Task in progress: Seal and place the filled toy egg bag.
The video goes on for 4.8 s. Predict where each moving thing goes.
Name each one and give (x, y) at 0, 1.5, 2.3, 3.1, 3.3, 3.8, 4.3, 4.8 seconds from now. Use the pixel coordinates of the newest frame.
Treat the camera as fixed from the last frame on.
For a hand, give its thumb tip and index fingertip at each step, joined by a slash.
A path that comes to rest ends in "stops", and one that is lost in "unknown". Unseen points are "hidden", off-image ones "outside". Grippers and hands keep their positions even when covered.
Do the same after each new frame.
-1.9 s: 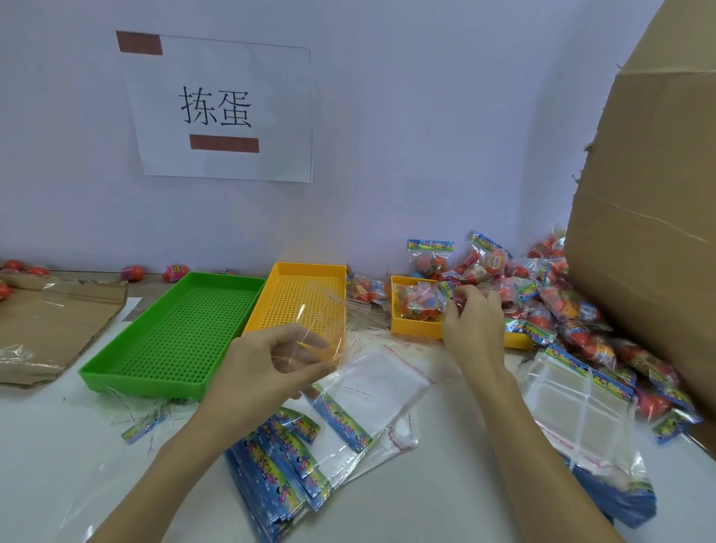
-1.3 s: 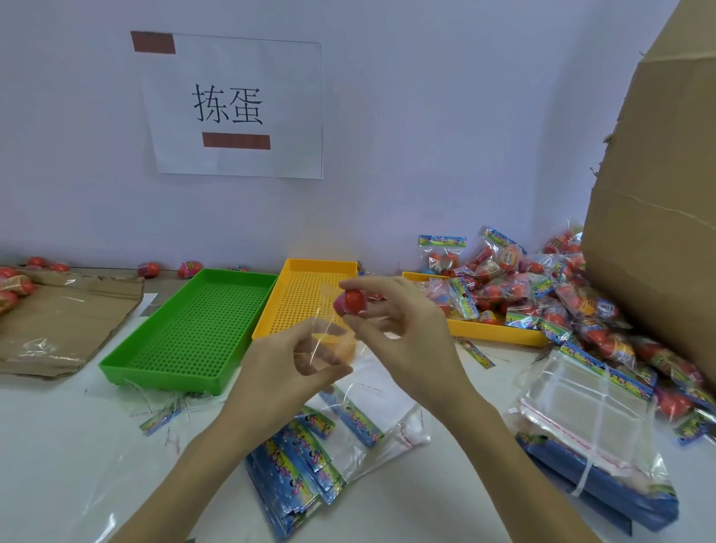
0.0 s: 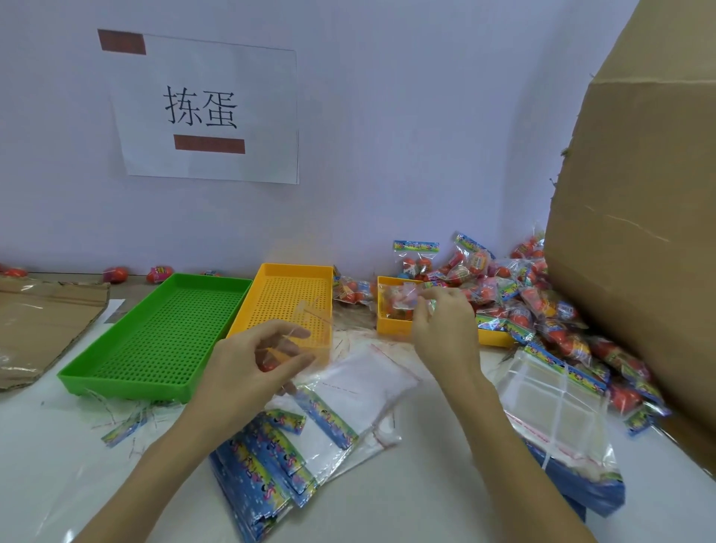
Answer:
clear bag with colorful header: (293, 360) (296, 364) (300, 382) (289, 378) stops
red toy egg: (268, 360) (270, 360) (277, 400) (269, 397) (262, 395) (261, 397) stops
red toy egg with yellow label: hidden (332, 301) (301, 391) (296, 393) (291, 389) (289, 392) stops
packed bag of toy eggs: (403, 298) (403, 298) (403, 298) (403, 298) (403, 298) (394, 291) (415, 272) (395, 283)
left hand: (310, 359)/(307, 337) (322, 352)/(320, 325) (310, 358)/(315, 328) (310, 346)/(303, 329) (303, 341)/(301, 326) (302, 341)/(301, 331) (301, 346)/(301, 334) (304, 346)/(301, 337)
right hand: (422, 299)/(419, 295) (328, 307)/(326, 300) (290, 352)/(289, 367) (304, 359)/(296, 341) (333, 315)/(322, 301) (411, 293)/(397, 311) (456, 262)/(453, 245) (406, 308)/(419, 295)

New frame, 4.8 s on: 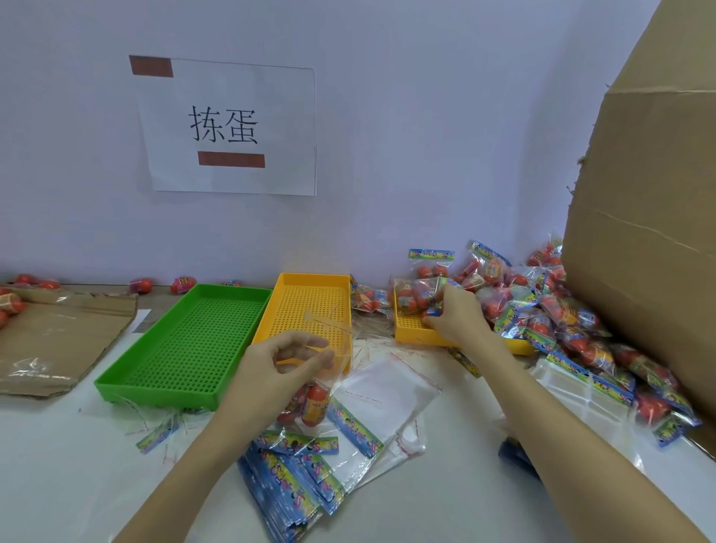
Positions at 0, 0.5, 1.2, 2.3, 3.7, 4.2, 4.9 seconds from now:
clear bag with colorful header: (310, 387) (315, 389) (321, 398) (309, 391) (314, 380) (327, 385) (334, 388)
red toy egg: (289, 410) (292, 412) (302, 414) (294, 410) (301, 403) (310, 407) (316, 408)
red toy egg with yellow label: (315, 404) (319, 406) (328, 411) (318, 407) (324, 398) (332, 401) (343, 405)
red toy egg with blue label: (432, 315) (406, 317) (346, 323) (308, 355) (323, 368) stops
red toy egg with pink label: hidden hidden hidden hidden (377, 310) (357, 340) (350, 366)
left hand: (329, 355)/(325, 346) (330, 353)/(330, 347) (341, 358)/(337, 343) (332, 353)/(328, 335) (328, 340)/(326, 325) (344, 354)/(347, 328) (325, 336)/(344, 327)
right hand: (424, 317)/(437, 303) (432, 290)/(424, 285) (357, 328)/(355, 311) (420, 307)/(409, 306) (374, 311)/(370, 292) (360, 343)/(349, 331) (362, 327)/(375, 295)

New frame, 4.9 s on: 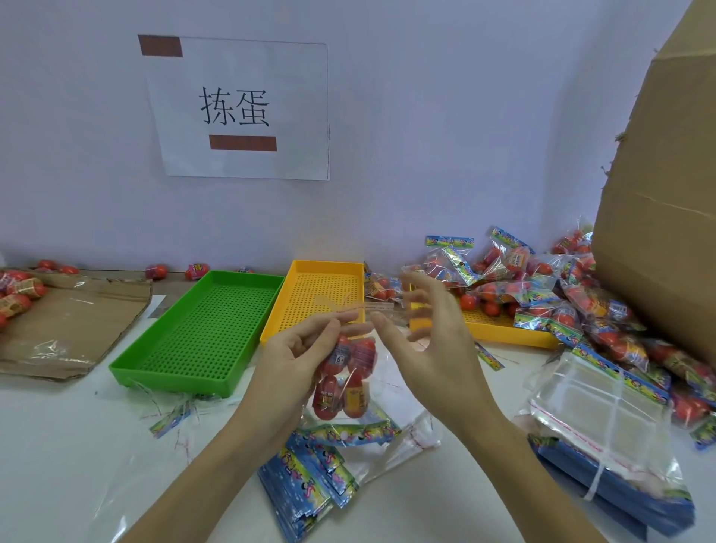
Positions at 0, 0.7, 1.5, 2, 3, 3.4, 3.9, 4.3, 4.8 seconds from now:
clear bag with colorful header: (346, 378) (363, 392) (371, 418) (342, 385) (342, 377) (350, 382) (355, 389) (356, 388) (353, 382)
red toy egg: (327, 399) (347, 418) (356, 439) (327, 408) (326, 395) (336, 399) (342, 405) (342, 403) (339, 397)
red toy egg with yellow label: (355, 396) (375, 416) (383, 436) (353, 402) (351, 393) (361, 396) (367, 402) (367, 398) (363, 392)
red toy egg with blue label: (335, 357) (353, 375) (363, 395) (333, 367) (337, 361) (338, 360) (342, 366) (343, 367) (342, 358)
red toy egg with pink label: (362, 356) (380, 376) (388, 401) (358, 366) (361, 359) (364, 360) (367, 366) (370, 367) (366, 359)
left hand: (337, 325)/(356, 316) (336, 333)/(345, 328) (349, 356)/(368, 340) (309, 335)/(328, 326) (313, 329)/(333, 315) (327, 340)/(331, 320) (324, 348)/(329, 337) (321, 353)/(327, 338) (291, 349)/(322, 351)
right hand: (376, 316)/(389, 283) (394, 323)/(391, 315) (369, 334)/(371, 333) (486, 292)/(484, 293) (389, 328)/(370, 330) (380, 333)/(375, 334) (386, 339)/(379, 333) (394, 342)/(385, 332) (401, 339)/(380, 341)

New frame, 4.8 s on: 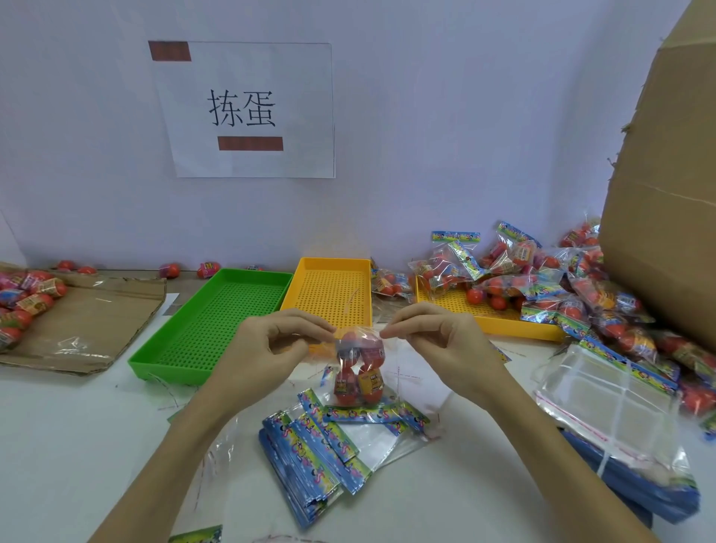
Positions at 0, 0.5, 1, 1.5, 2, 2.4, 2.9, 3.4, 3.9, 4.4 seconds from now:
clear bag with colorful header: (360, 374) (352, 353) (351, 356) (352, 358) (352, 368) (345, 361) (347, 372) (345, 372) (348, 363) (353, 360)
red toy egg: (347, 389) (350, 374) (361, 375) (359, 377) (357, 387) (349, 382) (349, 394) (346, 392) (351, 379) (360, 378)
red toy egg with yellow label: (370, 384) (366, 351) (361, 347) (362, 351) (363, 360) (356, 356) (358, 369) (356, 367) (358, 354) (362, 350)
red toy egg with blue label: (349, 350) (328, 352) (326, 366) (325, 366) (325, 371) (317, 366) (318, 375) (316, 374) (319, 366) (326, 368)
red toy egg with pink label: (373, 352) (342, 332) (330, 339) (333, 340) (337, 346) (330, 343) (329, 351) (330, 351) (331, 344) (332, 342)
left hand: (300, 343)/(330, 344) (332, 314)/(335, 315) (323, 319)/(329, 318) (327, 322)/(327, 323) (332, 327)/(332, 329) (323, 323)/(325, 324) (331, 328)/(333, 332) (329, 327)/(332, 330) (326, 324)/(328, 325) (324, 316)/(335, 322)
right hand: (407, 332)/(386, 334) (383, 321)/(378, 315) (387, 318)/(367, 334) (379, 313)/(367, 300) (372, 334)/(358, 325) (410, 295)/(397, 294) (379, 332)/(373, 336) (424, 336)/(423, 324) (405, 301)/(372, 336) (381, 325)/(379, 334)

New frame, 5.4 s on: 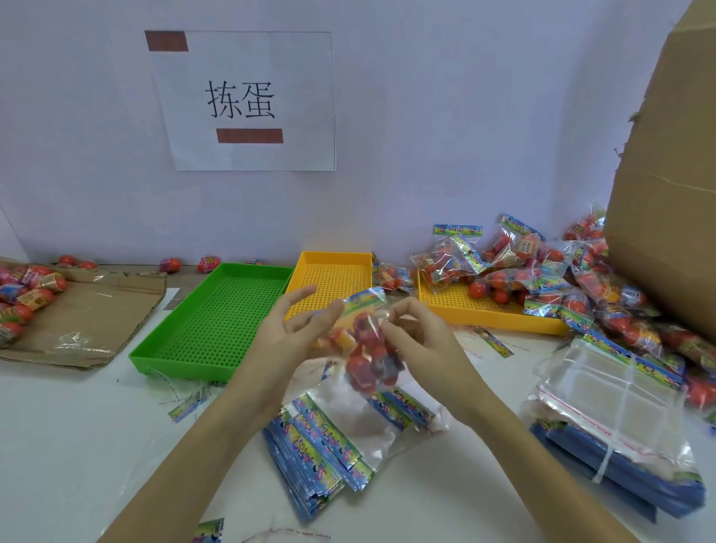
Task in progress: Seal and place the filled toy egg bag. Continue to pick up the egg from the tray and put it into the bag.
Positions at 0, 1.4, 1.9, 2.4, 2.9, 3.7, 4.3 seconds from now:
clear bag with colorful header: (364, 341) (357, 335) (335, 315) (361, 329) (550, 259) stops
empty clear bag with colorful header: hidden hidden hidden hidden (377, 410) (356, 321) (356, 316)
empty clear bag with colorful header: hidden hidden hidden hidden (422, 380) (406, 345) (406, 349)
left hand: (346, 310)/(324, 290) (322, 299)/(326, 300) (333, 311)/(333, 312) (348, 314)/(336, 297) (388, 428)/(402, 386) (366, 355)/(351, 349) (374, 353)/(369, 346)
right hand: (381, 322)/(384, 330) (395, 313)/(379, 313) (337, 360)/(333, 345) (370, 326)/(368, 355) (466, 304)/(465, 293) (410, 331)/(401, 339) (401, 339)/(406, 339)

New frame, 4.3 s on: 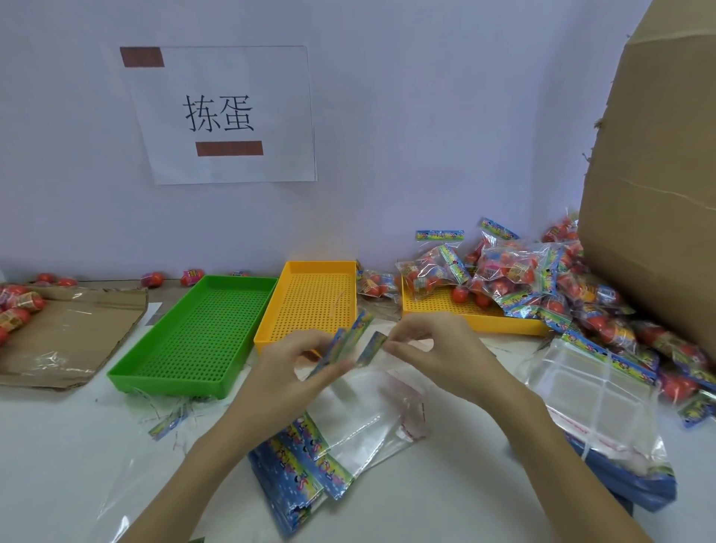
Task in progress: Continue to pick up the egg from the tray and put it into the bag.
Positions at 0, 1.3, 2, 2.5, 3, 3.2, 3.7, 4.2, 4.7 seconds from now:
empty clear bag with colorful header: (336, 325) (321, 333) (332, 327) (335, 339) (353, 361) (342, 365) (328, 374) (325, 381) (324, 386)
empty clear bag with colorful header: (386, 356) (389, 381) stops
left hand: (354, 362)/(349, 355) (298, 313)/(272, 352) (289, 310)/(309, 304) (327, 343)/(325, 340) (369, 396)/(380, 362) (360, 361)/(342, 310) (325, 343)/(337, 344) (321, 351)/(347, 332) (344, 365)/(339, 311)
right hand: (382, 346)/(386, 346) (378, 312)/(368, 298) (404, 299)/(401, 297) (397, 320)/(386, 312) (385, 327)/(391, 306) (367, 335)/(363, 328) (373, 334)/(374, 308) (390, 330)/(363, 345) (364, 346)/(359, 338)

